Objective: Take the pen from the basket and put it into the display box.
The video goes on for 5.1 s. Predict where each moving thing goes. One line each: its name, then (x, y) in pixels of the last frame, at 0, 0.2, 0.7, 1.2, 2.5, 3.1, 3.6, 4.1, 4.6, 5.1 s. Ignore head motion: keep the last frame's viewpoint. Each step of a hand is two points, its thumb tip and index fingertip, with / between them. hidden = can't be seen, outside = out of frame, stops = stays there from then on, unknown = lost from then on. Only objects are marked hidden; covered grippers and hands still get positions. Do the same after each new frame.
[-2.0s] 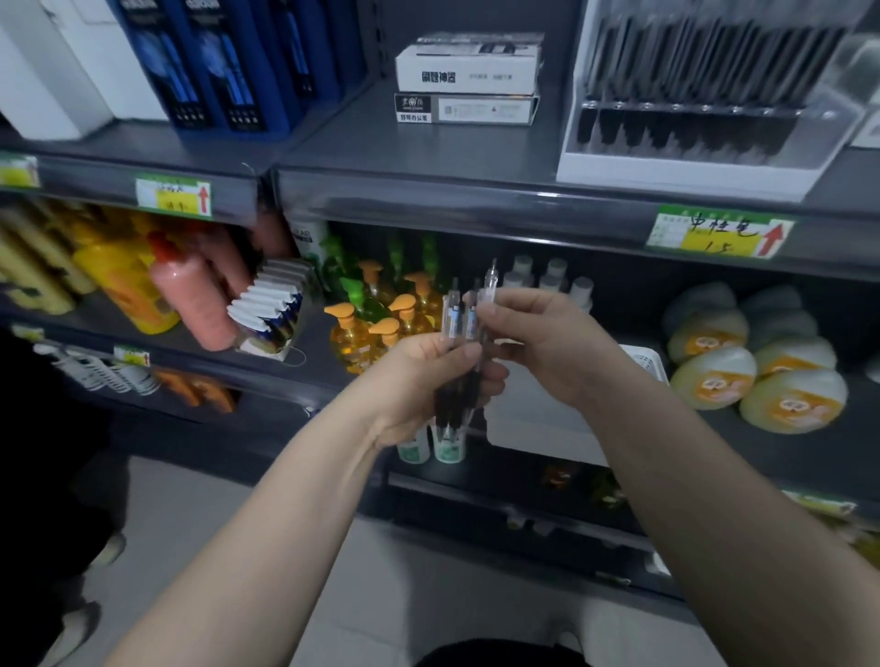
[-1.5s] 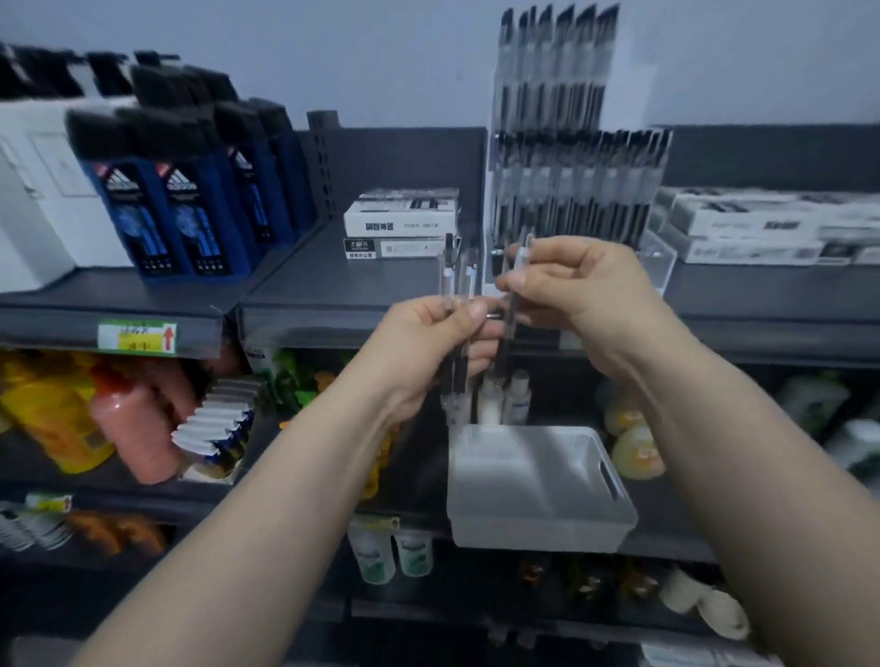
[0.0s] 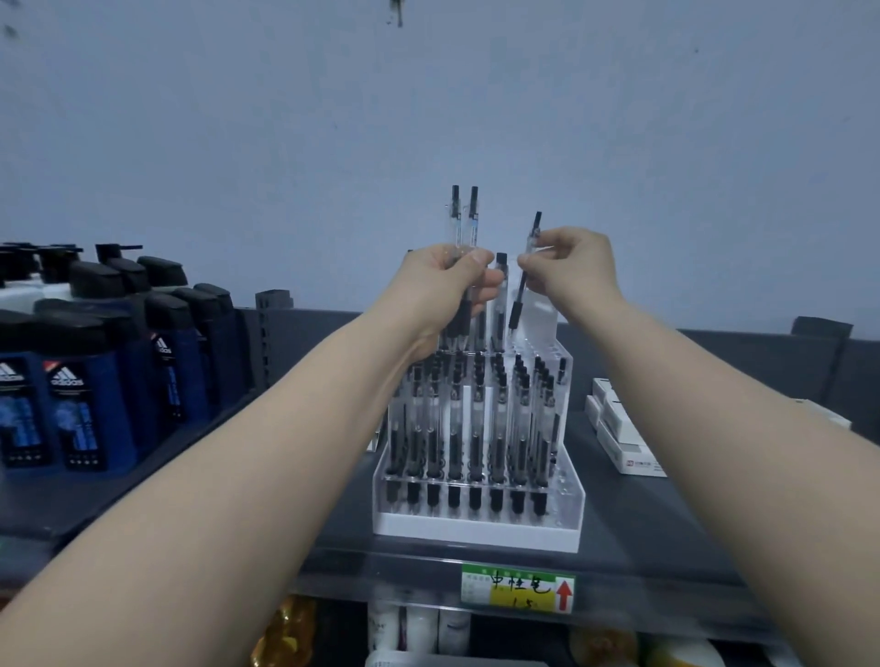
clear gel pen with black cap: (525, 271) (519, 289) (513, 301) hidden hidden hidden hidden hidden hidden hidden
clear gel pen with black cap: (470, 257) (472, 257) (475, 261) (507, 253) (518, 304) (518, 304) (518, 304) hidden hidden hidden
clear gel pen with black cap: (455, 257) (455, 256) (460, 261) (485, 270) (476, 269) (541, 246) (527, 293) (516, 305) (515, 315) hidden
left hand: (481, 251)/(487, 258) (481, 251)/(488, 258) (484, 257)/(500, 266) (511, 277)/(524, 285) (483, 273)/(493, 282) (479, 266)/(478, 257) (438, 325)/(412, 360) (424, 330)/(430, 351) (406, 442)/(407, 392) outside/(374, 657)
right hand: (518, 259)/(527, 244) (507, 283)/(517, 269) (515, 277)/(523, 273) (500, 232)/(503, 230) (510, 297)/(518, 302) (544, 220)/(544, 216) (524, 278)/(528, 270) (511, 294)/(518, 303) (595, 447)/(597, 390) outside

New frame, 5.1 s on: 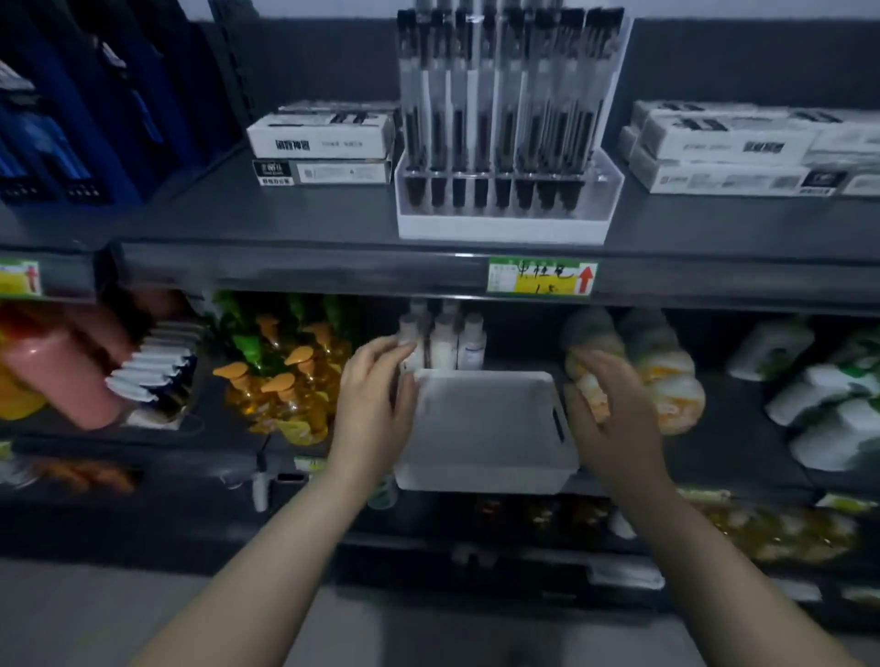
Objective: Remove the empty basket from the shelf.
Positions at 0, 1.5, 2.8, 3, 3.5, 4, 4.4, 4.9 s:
left hand: (408, 371)/(411, 344) (396, 420)/(400, 402) outside unknown
right hand: (571, 379)/(569, 350) (572, 453)/(567, 419) unknown

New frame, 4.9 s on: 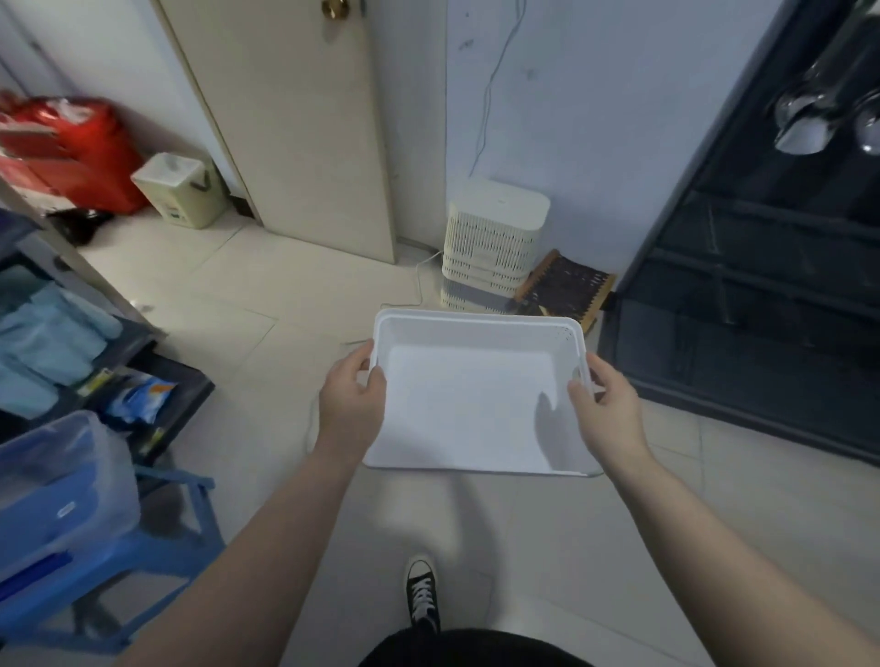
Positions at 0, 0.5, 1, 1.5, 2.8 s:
white plastic basket: (480, 392) (481, 250) (506, 172) (501, 155) (503, 189)
left hand: (376, 368)/(374, 340) (408, 224)/(410, 209) (450, 157)/(453, 146) (457, 140)/(462, 135) (466, 176)/(468, 173)
right hand: (575, 384)/(569, 352) (551, 251)/(550, 231) (560, 172)/(554, 158) (546, 157)/(547, 150) (532, 194)/(541, 191)

